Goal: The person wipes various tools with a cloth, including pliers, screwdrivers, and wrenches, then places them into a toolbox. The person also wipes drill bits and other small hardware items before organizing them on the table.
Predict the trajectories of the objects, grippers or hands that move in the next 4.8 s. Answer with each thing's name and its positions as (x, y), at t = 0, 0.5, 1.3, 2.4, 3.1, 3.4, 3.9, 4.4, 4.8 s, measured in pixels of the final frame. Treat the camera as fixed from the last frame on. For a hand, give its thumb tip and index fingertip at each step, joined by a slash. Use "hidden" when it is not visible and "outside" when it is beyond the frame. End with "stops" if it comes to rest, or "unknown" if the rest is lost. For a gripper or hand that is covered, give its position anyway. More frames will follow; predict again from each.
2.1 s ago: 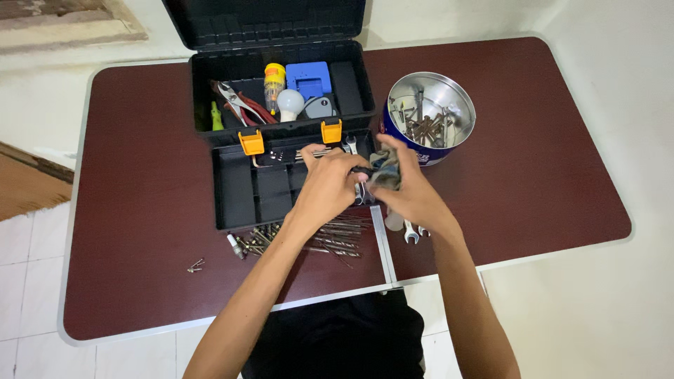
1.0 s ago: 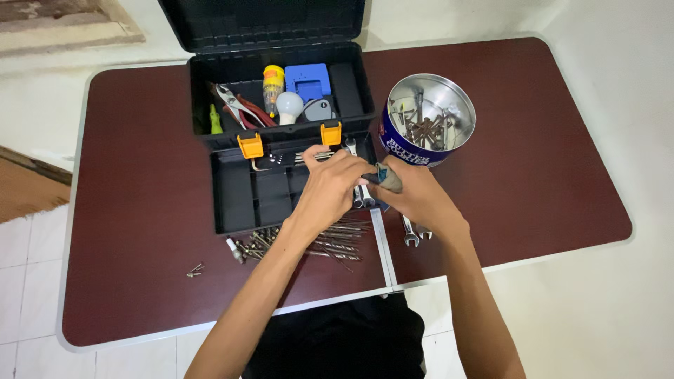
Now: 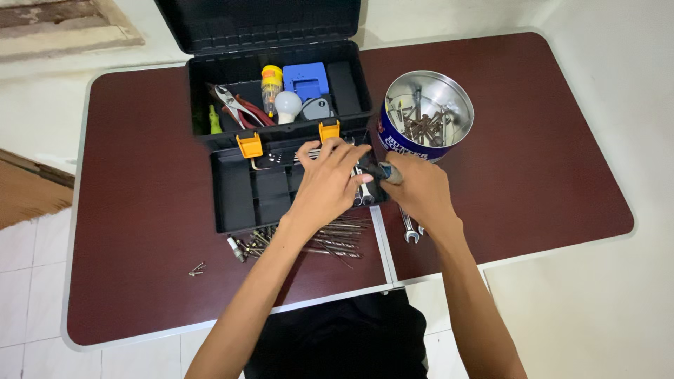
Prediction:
grey and blue cloth: (390, 173) (385, 179) (384, 179) (378, 181) (375, 179) (379, 177) (383, 176) (433, 169) (412, 158)
black-handled screwdriver: (371, 167) (372, 173) (369, 176) (363, 178) (364, 177) (361, 177) (359, 152) (338, 119) (376, 148)
left hand: (365, 178)/(365, 150) (361, 179)/(373, 165) (368, 186)/(369, 173) (345, 179)/(355, 177) (344, 179)/(354, 177) (341, 175)/(351, 173) (367, 164)/(367, 155) (342, 128)/(351, 126) (373, 159)/(368, 148)
right hand: (382, 181)/(391, 171) (376, 185)/(384, 174) (373, 185)/(384, 181) (369, 190)/(374, 178) (372, 186)/(373, 170) (361, 189)/(371, 178) (378, 160)/(381, 164) (428, 151)/(424, 150) (416, 138)/(422, 115)

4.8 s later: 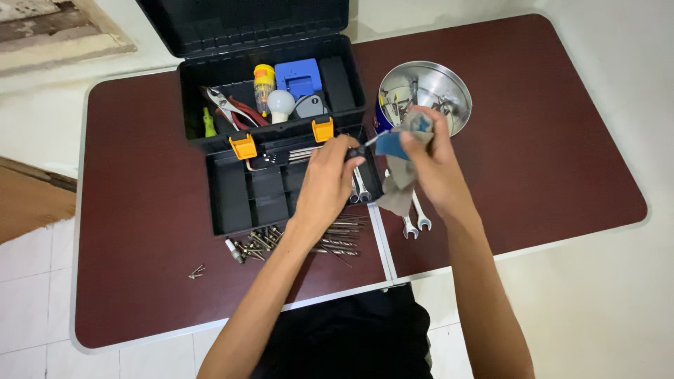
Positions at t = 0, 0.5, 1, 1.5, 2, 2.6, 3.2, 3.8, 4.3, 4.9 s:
grey and blue cloth: (401, 156) (387, 154) (379, 159) (351, 169) (381, 146) (379, 173) (368, 192) (379, 169) (350, 173) (341, 175)
black-handled screwdriver: (363, 147) (344, 161) (341, 168) (335, 163) (324, 159) (340, 169) (347, 177) (330, 166) (316, 126) (314, 150)
left hand: (360, 159)/(354, 148) (356, 161)/(352, 158) (351, 175)/(347, 160) (344, 174)/(335, 155) (322, 167)/(309, 144) (339, 177)/(331, 153) (351, 185)/(348, 165) (329, 173)/(323, 159) (317, 139)/(316, 133) (304, 137)/(302, 133)
right hand: (403, 136)/(409, 111) (371, 150)/(381, 135) (385, 153)/(384, 127) (367, 176)/(351, 155) (382, 151)/(383, 127) (383, 166)/(372, 150) (368, 179)/(370, 172) (386, 151)/(382, 149) (352, 153)/(343, 132) (340, 169)/(340, 144)

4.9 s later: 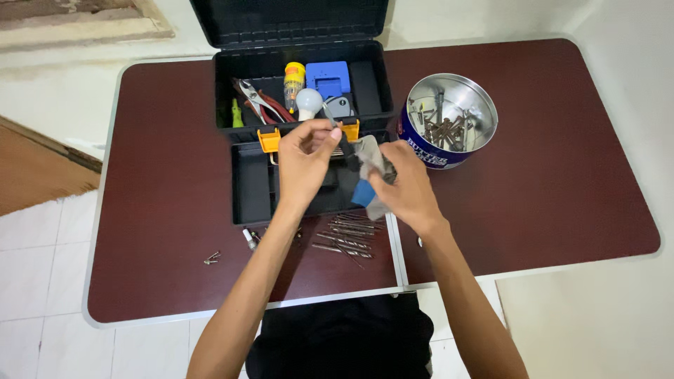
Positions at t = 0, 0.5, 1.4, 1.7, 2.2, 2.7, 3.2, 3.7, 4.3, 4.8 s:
grey and blue cloth: (371, 174) (317, 139) (231, 103) (232, 111) (237, 110) (256, 88) (259, 87) (335, 105) (426, 137) (494, 166)
black-handled screwdriver: (347, 146) (301, 126) (230, 80) (224, 90) (226, 93) hidden hidden hidden hidden hidden
left hand: (338, 133)/(337, 129) (293, 126)/(291, 124) (205, 117)/(198, 96) (211, 122)/(203, 96) (212, 122)/(206, 96) (211, 123)/(203, 96) (211, 121)/(204, 93) (317, 128)/(308, 92) (401, 131)/(415, 116) (430, 143)/(450, 129)
right hand: (371, 168)/(374, 143) (312, 152)/(308, 133) (231, 100)/(244, 96) (230, 112)/(243, 107) (236, 108)/(246, 104) (263, 82)/(257, 73) (263, 82)/(258, 61) (345, 101)/(346, 70) (420, 153)/(428, 113) (485, 165)/(492, 153)

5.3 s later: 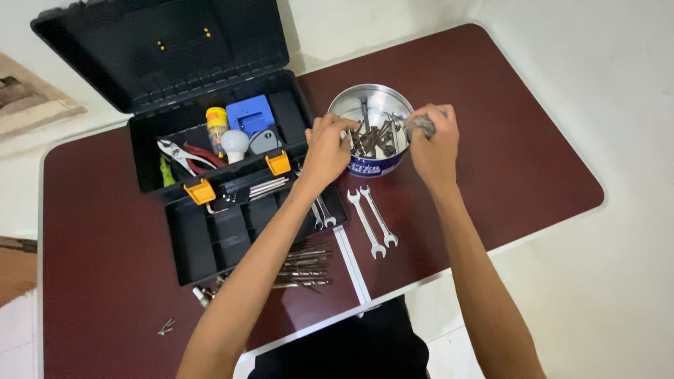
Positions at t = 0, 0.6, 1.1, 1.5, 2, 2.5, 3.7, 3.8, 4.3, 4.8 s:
grey and blue cloth: (421, 126) (407, 104) (407, 106) (402, 109) (403, 111) (403, 112) (320, 173) (300, 187) (276, 215) (267, 220)
thin rusty metal file: hidden hidden hidden hidden hidden (375, 113) (262, 190) (259, 197) (255, 200) (247, 210)
left hand: (346, 140)/(357, 129) (365, 129)/(373, 121) (366, 131)/(369, 122) (372, 123)/(374, 120) (372, 115)/(374, 111) (371, 98)/(369, 93) (244, 160)/(243, 160) (241, 167)/(240, 166) (250, 187)/(247, 184) (246, 197)/(245, 193)
right hand: (417, 125)/(410, 121) (404, 121)/(399, 92) (403, 126)/(396, 98) (403, 125)/(393, 101) (403, 127)/(393, 102) (403, 125)/(394, 103) (308, 175)/(303, 170) (283, 187)/(281, 184) (258, 216)/(262, 208) (249, 222)/(254, 216)

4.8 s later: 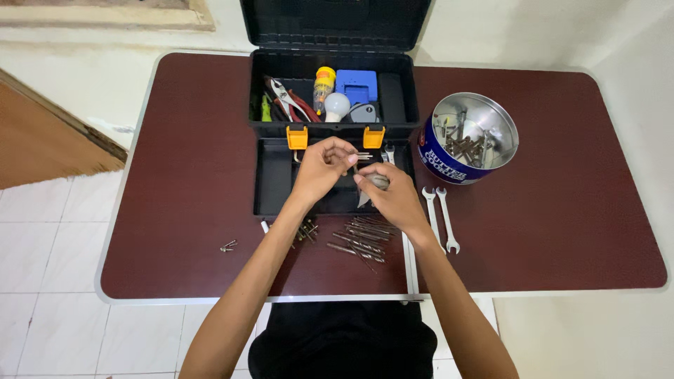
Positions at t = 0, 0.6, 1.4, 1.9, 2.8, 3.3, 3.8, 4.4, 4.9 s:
grey and blue cloth: (373, 184) (299, 177) (325, 166) (344, 158) hidden hidden (487, 133) (515, 147) (427, 186)
thin rusty metal file: (355, 168) (293, 181) hidden hidden (258, 185) stops
small silver wrench: hidden hidden hidden hidden hidden hidden hidden (523, 117) (420, 162)
left hand: (357, 157)/(355, 153) (263, 166)/(267, 159) (232, 181)/(238, 169) (285, 157)/(290, 146) (449, 148)/(453, 138) (448, 147)/(447, 143) (443, 145)/(445, 142) (400, 138)/(409, 132) (413, 169)/(414, 161)
right hand: (358, 180)/(360, 176) (284, 174)/(293, 175) (255, 173)/(264, 173) (331, 148)/(332, 143) (478, 145)/(489, 143) (476, 151)/(483, 143) (486, 137)/(490, 125) (509, 135)/(522, 128) (426, 157)/(434, 157)

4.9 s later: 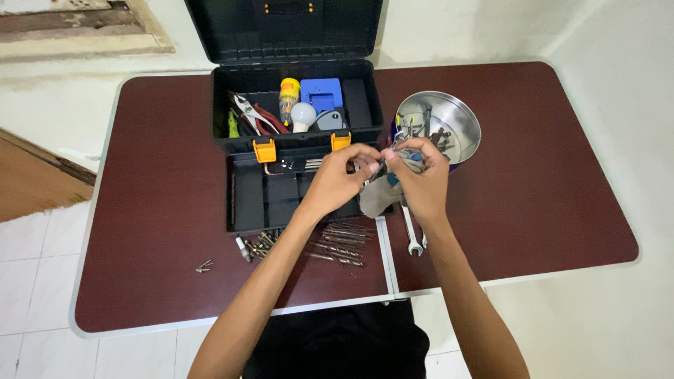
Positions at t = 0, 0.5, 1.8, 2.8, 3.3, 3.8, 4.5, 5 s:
grey and blue cloth: (392, 181) (395, 162) (403, 168) (404, 174) (406, 175) (433, 175) (419, 183) (383, 168)
small silver wrench: (383, 159) (364, 157) (368, 178) (373, 184) (375, 178) (376, 179) (397, 183) (374, 178)
left hand: (377, 166)/(378, 158) (356, 173)/(356, 173) (359, 188)/(359, 186) (359, 191)/(368, 184) (359, 189)/(362, 186) (363, 191)/(362, 188) (393, 198)/(389, 195) (355, 183)/(357, 167)
right hand: (388, 154)/(396, 152) (404, 161)/(415, 133) (392, 161)/(403, 146) (393, 166)/(403, 155) (401, 167)/(407, 153) (428, 164)/(442, 151) (399, 177)/(404, 176) (370, 166)/(378, 167)

